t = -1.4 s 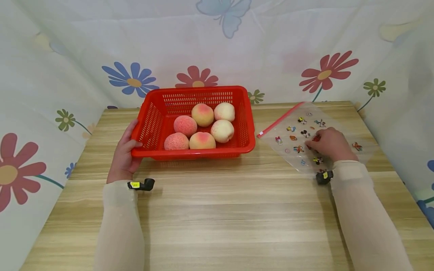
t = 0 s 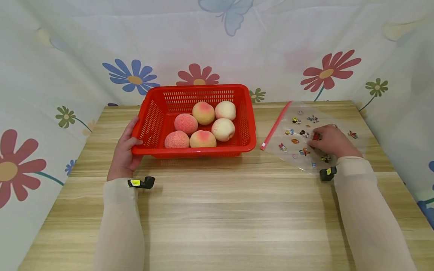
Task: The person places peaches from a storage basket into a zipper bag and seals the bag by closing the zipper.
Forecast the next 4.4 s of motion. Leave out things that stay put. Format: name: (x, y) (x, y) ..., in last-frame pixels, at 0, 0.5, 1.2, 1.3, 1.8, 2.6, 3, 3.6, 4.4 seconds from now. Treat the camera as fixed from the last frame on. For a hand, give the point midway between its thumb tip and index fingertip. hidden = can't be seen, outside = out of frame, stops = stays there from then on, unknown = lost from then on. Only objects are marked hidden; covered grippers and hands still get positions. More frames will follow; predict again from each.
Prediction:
right hand: (304, 138) (304, 139) (302, 140) (301, 143) (299, 142) (297, 136) (297, 134) stops

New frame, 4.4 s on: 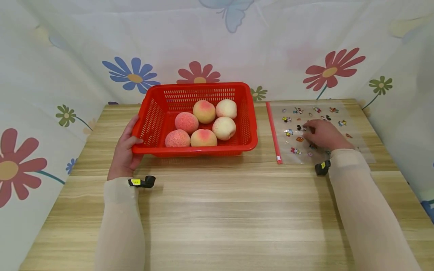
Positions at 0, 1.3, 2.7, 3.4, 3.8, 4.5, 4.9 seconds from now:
right hand: (297, 131) (272, 136) (270, 135) (269, 136) (271, 134) (271, 135) (271, 144)

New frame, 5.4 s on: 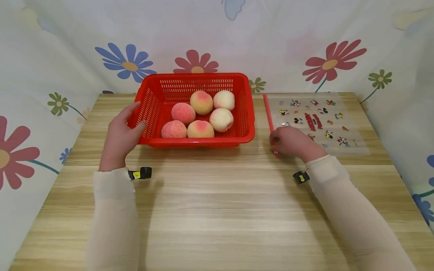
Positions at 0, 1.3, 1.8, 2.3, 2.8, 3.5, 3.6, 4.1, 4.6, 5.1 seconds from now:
clear zipper bag with red zip and cartoon prints: (314, 123) (314, 123) (311, 124) (309, 125) (305, 125) (307, 125) (308, 126) (317, 131) (315, 132) (313, 133)
left hand: (141, 111) (203, 116) (238, 126) (268, 149) (273, 153) (273, 147) (271, 146) (268, 149) (272, 157) (274, 173)
right hand: (266, 147) (271, 148) (272, 143) (272, 139) (273, 138) (269, 137) (270, 137) (270, 142) (275, 131) (278, 115)

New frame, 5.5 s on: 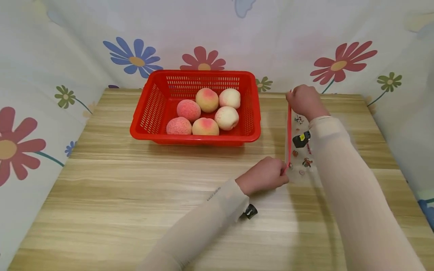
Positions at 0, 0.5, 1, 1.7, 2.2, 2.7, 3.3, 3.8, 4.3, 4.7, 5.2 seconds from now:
clear zipper bag with red zip and cartoon prints: (319, 135) (314, 130) (312, 128) (313, 127) (313, 127) (313, 125) (312, 116) (314, 111) (319, 103) (309, 108) (301, 111)
left hand: (276, 178) (271, 162) (278, 157) (272, 125) (279, 119) (286, 116) (288, 106) (267, 97) (265, 95) (255, 98) (249, 97)
right hand: (285, 101) (275, 116) (273, 127) (276, 125) (278, 128) (286, 118) (296, 105) (333, 92) (355, 89) (323, 91) (302, 92)

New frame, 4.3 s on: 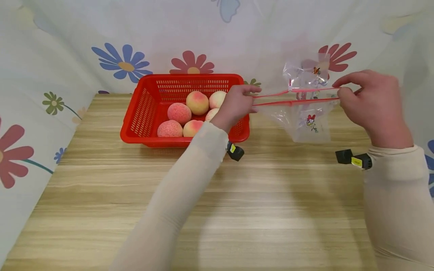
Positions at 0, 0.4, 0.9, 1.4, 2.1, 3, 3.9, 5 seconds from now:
clear zipper bag with red zip and cartoon prints: (303, 102) (294, 107) (287, 110) (284, 114) (279, 115) stops
pale white peach: (215, 119) (215, 119) (215, 119) (215, 119) (215, 119) (215, 119) (217, 121) (223, 109)
left hand: (252, 96) (243, 99) (237, 99) (240, 102) (238, 100) (223, 109) (220, 118) (223, 107)
right hand: (335, 89) (305, 91) (286, 92) (282, 92) (278, 94) stops

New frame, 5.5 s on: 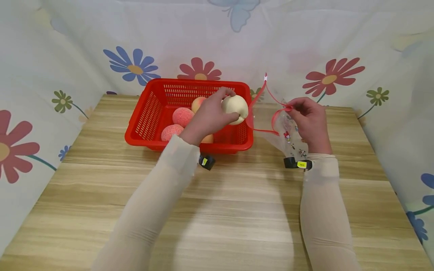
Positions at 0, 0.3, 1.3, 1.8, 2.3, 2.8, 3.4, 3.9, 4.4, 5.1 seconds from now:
pale white peach: (235, 110) (241, 108) (257, 115) (292, 141) (296, 142) (295, 143) stops
left hand: (232, 108) (238, 106) (257, 114) (253, 112) (248, 116) (224, 113) (210, 122) (207, 131) (208, 135) (207, 135)

